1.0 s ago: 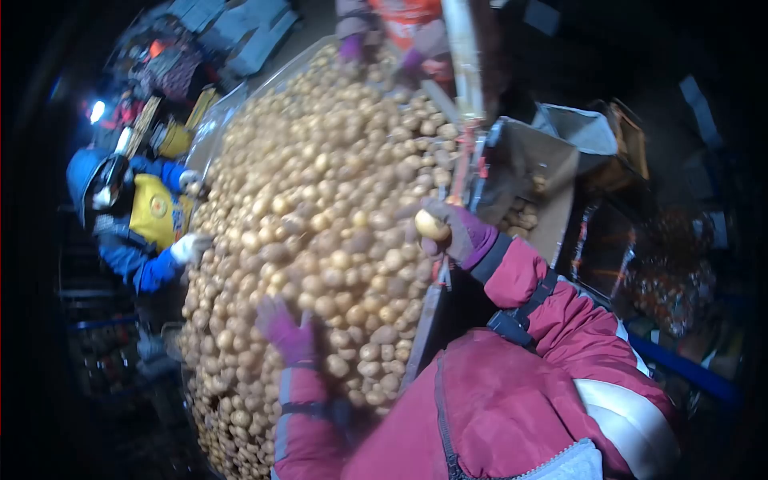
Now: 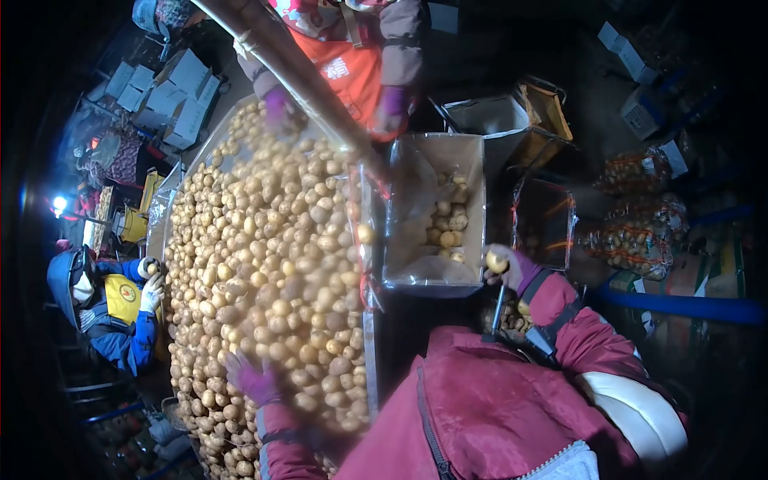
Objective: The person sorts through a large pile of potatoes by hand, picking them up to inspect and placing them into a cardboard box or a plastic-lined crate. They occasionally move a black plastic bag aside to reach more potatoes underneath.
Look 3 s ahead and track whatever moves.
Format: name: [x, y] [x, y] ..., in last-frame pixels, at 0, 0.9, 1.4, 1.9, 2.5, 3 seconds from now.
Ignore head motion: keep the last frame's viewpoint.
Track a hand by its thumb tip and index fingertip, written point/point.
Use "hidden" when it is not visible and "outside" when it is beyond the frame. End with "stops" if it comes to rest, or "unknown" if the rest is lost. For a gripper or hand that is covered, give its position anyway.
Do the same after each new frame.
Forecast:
left hand: [266, 359]/[235, 348] [266, 358]/[234, 349] [249, 337]/[221, 327] [236, 275]/[218, 268] [249, 401]/[228, 395] [237, 359]/[221, 349]
right hand: [495, 243]/[481, 250] [384, 247]/[376, 255] [304, 352]/[292, 347] [282, 314]/[269, 316] [249, 299]/[241, 278] [267, 306]/[266, 301]

